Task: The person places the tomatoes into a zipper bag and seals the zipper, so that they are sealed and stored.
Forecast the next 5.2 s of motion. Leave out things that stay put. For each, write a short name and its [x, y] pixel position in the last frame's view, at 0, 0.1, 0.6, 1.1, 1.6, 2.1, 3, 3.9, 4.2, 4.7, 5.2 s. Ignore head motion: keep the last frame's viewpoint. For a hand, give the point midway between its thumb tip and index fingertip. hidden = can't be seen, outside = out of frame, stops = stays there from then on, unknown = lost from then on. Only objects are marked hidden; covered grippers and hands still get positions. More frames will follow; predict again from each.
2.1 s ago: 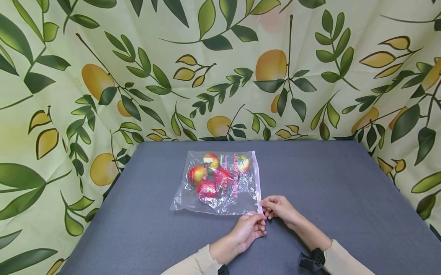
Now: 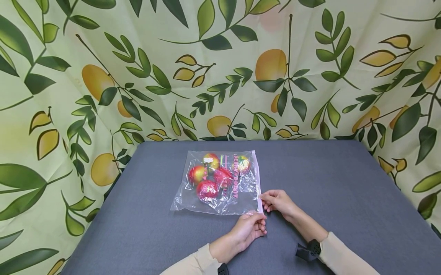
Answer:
right hand: [262, 201] [262, 201] [262, 199] [261, 196] [260, 194] [260, 192] [260, 188] [260, 184] stops

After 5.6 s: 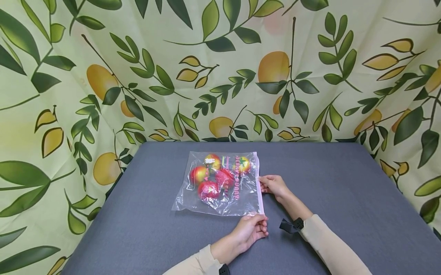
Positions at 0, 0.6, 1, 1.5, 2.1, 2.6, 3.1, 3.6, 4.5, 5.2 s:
right hand: [260, 181] [260, 179] [260, 178] [260, 176] [259, 175] [259, 174] [259, 173] [259, 171] [259, 168] [259, 166]

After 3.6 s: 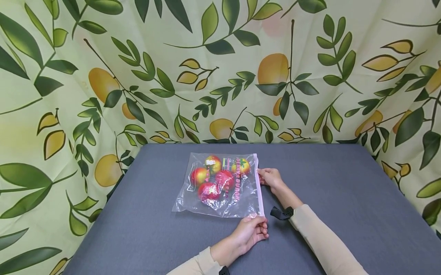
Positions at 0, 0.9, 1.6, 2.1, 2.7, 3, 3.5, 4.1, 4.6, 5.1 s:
right hand: [260, 173] [260, 169] [259, 167] [259, 166] [259, 165] [259, 164] [259, 163] stops

